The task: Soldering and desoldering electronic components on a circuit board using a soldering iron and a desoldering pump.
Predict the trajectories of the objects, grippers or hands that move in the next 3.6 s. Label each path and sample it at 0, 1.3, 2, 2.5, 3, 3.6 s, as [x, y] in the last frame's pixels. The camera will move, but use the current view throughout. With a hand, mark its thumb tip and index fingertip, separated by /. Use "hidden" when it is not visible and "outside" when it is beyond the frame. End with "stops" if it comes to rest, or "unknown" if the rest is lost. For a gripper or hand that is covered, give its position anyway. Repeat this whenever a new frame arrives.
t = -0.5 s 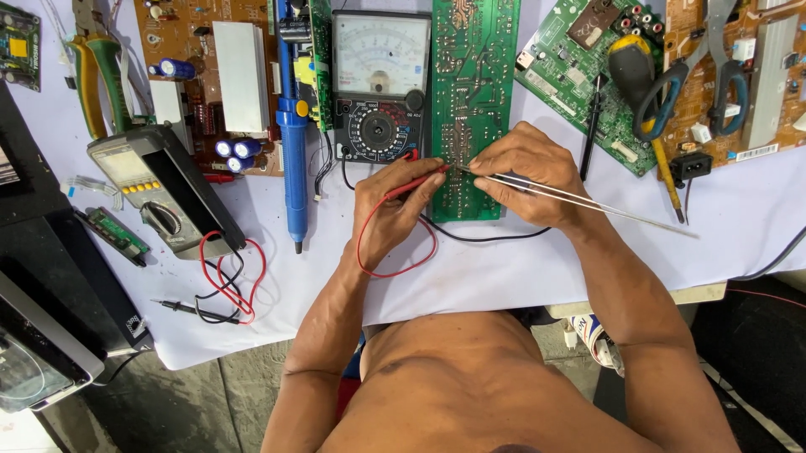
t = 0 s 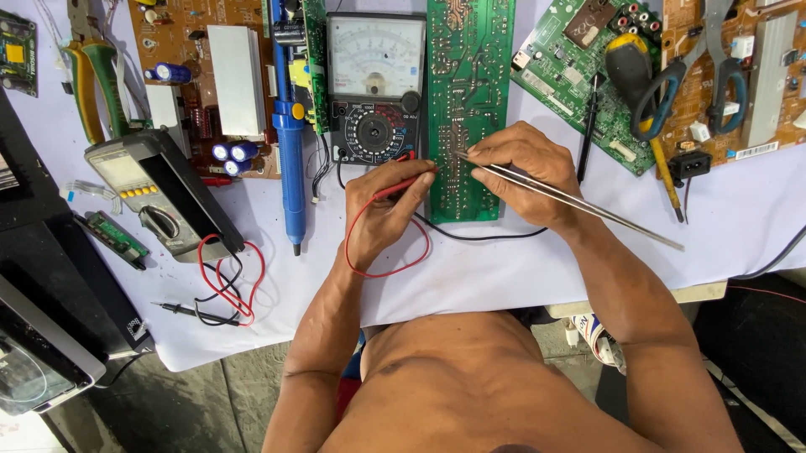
long metal tweezers: [573, 201] [556, 203] stops
red multimeter probe with lead: [399, 186] [409, 183] [408, 181] [410, 177] stops
left hand: [434, 175]/[436, 164] [440, 167]/[440, 148] [443, 164]/[442, 146] [442, 159]/[441, 140] stops
right hand: [471, 169]/[470, 161] [477, 153]/[476, 141] [466, 161]/[467, 153] [471, 161]/[472, 153] [478, 150]/[479, 140] [472, 151]/[470, 142]

